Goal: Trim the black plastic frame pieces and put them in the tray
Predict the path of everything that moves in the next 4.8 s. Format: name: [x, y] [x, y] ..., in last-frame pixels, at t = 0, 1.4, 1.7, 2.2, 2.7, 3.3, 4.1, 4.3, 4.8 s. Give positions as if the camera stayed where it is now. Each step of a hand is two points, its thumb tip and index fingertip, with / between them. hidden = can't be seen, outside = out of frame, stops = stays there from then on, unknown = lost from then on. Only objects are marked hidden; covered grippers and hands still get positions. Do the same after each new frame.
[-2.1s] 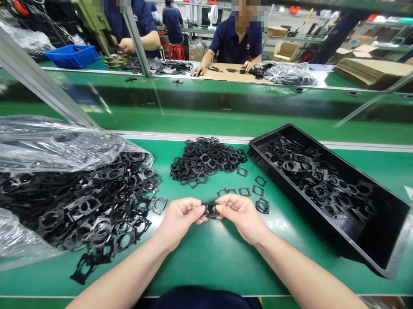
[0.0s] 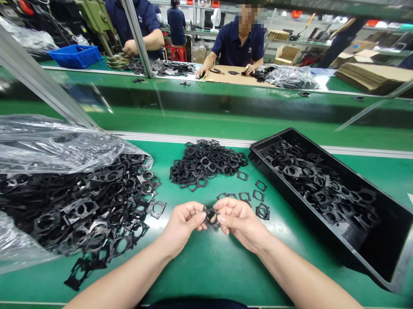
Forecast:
left hand: [211, 213]/[207, 218] [207, 214]/[206, 217] [211, 217]/[208, 218] [215, 221]/[210, 221] [210, 219]/[209, 222] [187, 232]/[188, 228] [159, 216]/[162, 205] [158, 216]/[159, 206] [163, 199]/[156, 201]
right hand: [218, 217]/[216, 209] [213, 220]/[216, 228] [213, 218]/[214, 224] [209, 223]/[217, 226] [213, 221]/[214, 224] [261, 177]/[262, 167] [220, 201]/[219, 200] [221, 201]/[220, 204] [222, 203]/[222, 208]

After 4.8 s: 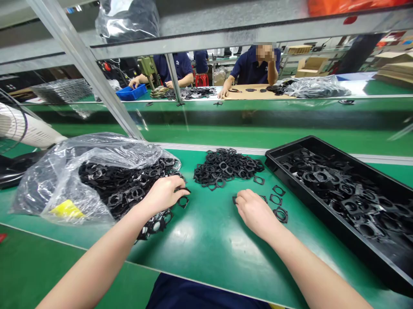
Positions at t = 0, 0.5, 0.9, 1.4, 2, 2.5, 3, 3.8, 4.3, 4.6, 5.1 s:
black plastic frame plate: [183, 189] [224, 201] [224, 204] [225, 205] [226, 206] stops
small black plastic ring frame: [236, 200] [240, 200] [239, 200] [247, 192] [255, 188] [234, 206] [230, 207] stops
left hand: [189, 192]/[184, 194] [227, 197]/[225, 197] [225, 203]/[228, 209] [225, 203]/[228, 209] [224, 203]/[228, 210] [225, 203]/[231, 205] [225, 211]/[230, 204] [226, 213]/[231, 206] stops
right hand: [239, 203]/[239, 208] [239, 197]/[240, 202] [239, 199]/[241, 201] [249, 189]/[251, 194] [257, 184]/[260, 192] [237, 204]/[238, 209] [234, 206]/[233, 211] [234, 209]/[232, 212] [236, 208]/[232, 208] stops

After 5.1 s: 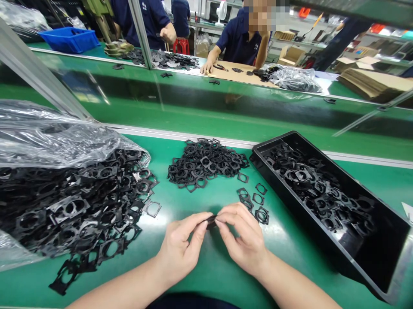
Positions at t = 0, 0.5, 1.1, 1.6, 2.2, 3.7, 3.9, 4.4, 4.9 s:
left hand: [205, 227]/[214, 216] [204, 228]/[214, 216] [205, 228]/[216, 216] [203, 227]/[215, 219] [203, 222]/[206, 222] [206, 223]/[206, 219] [205, 223]/[207, 220] [205, 225]/[207, 220] [206, 226]/[216, 218]

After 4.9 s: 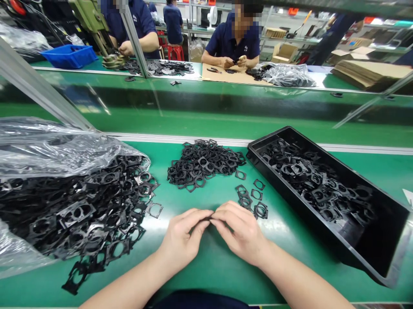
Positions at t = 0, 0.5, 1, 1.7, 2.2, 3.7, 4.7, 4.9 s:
left hand: [205, 222]/[214, 215] [206, 217]/[207, 212] [206, 220]/[207, 213] [202, 219]/[209, 213] [203, 219]/[204, 209] [207, 215]/[207, 220] stops

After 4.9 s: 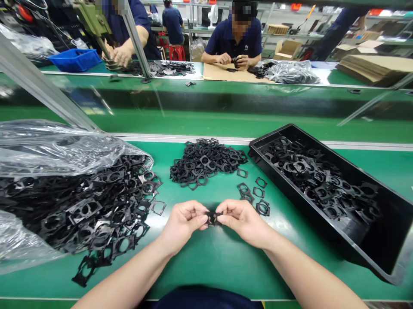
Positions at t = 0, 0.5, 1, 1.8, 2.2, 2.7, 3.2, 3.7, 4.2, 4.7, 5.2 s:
left hand: [212, 217]/[208, 217] [213, 215]/[207, 216] [210, 212]/[206, 215] [212, 213]/[207, 219] [211, 214]/[209, 215] [208, 212]/[205, 214] [206, 209]/[204, 214] [212, 214]/[209, 213] unknown
right hand: [216, 218]/[217, 220] [214, 216]/[216, 218] [213, 215]/[214, 218] [216, 216]/[216, 215] [215, 216]/[215, 216] [216, 212]/[216, 216] [214, 210]/[214, 216] [217, 211]/[221, 215] [211, 231]/[216, 215] [213, 226]/[219, 220] [252, 176]/[249, 172]

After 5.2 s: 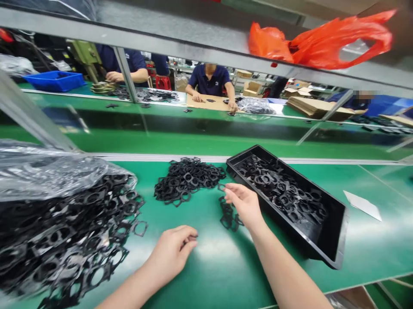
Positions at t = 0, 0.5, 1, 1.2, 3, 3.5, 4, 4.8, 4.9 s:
black plastic frame plate: [139, 228] [156, 225] [174, 222] [194, 223] [195, 228] [191, 231] [195, 228] stops
small black plastic ring frame: [222, 187] [221, 190] [208, 214] [202, 232] hidden hidden [199, 227] stops
left hand: [196, 240]/[200, 241] [131, 233]/[148, 229] [174, 233]/[178, 216] [194, 225]/[195, 219] unknown
right hand: [229, 188]/[227, 185] [221, 192]/[219, 193] [207, 213]/[207, 208] [202, 229]/[201, 223] [197, 231]/[201, 233] [193, 232]/[196, 232] [203, 228]/[199, 228] stops

